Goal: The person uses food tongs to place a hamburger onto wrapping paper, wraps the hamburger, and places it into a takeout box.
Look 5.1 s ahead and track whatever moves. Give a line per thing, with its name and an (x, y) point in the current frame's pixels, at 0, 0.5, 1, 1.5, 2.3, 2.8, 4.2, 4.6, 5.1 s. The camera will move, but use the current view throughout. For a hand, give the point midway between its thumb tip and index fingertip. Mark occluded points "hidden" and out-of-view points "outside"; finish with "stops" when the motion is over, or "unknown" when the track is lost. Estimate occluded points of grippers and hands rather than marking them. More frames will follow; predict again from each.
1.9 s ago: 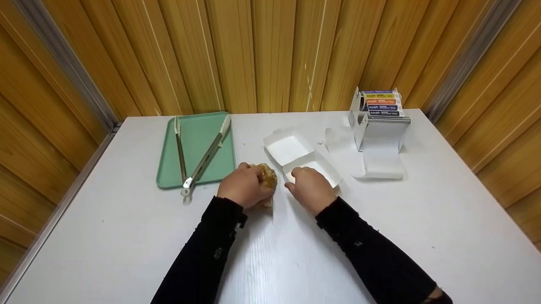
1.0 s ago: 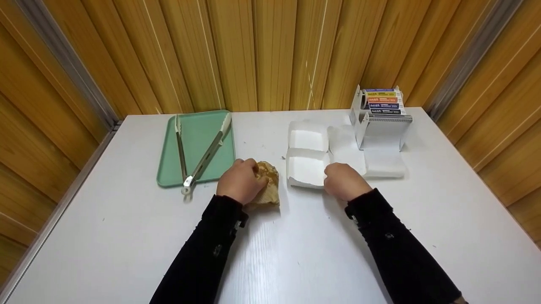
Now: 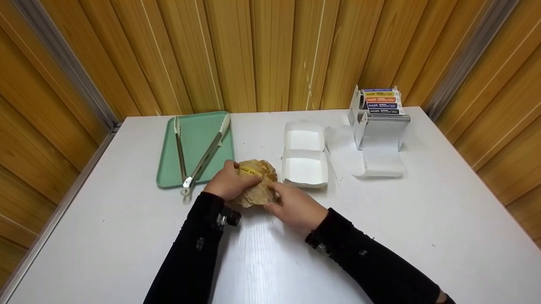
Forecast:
paper-wrapped hamburger: (255, 182) (261, 166) (285, 161) (307, 151) (302, 166) (300, 174) stops
left hand: (254, 175) (260, 158) (285, 159) (292, 166) (295, 176) (297, 178) stops
right hand: (270, 197) (278, 173) (296, 167) (318, 159) (313, 174) (309, 178) (318, 142) (318, 138) (315, 132)

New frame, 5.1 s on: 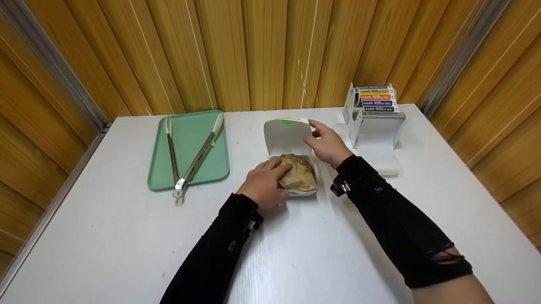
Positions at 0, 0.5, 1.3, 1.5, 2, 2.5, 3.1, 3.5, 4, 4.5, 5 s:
left hand: (293, 181) (289, 178) (278, 175) (279, 177) (275, 171) (279, 169) stops
right hand: (310, 131) (308, 142) (308, 161) (308, 165) (307, 169) (310, 168) (309, 168) (314, 169) (314, 170) (304, 170) (300, 167)

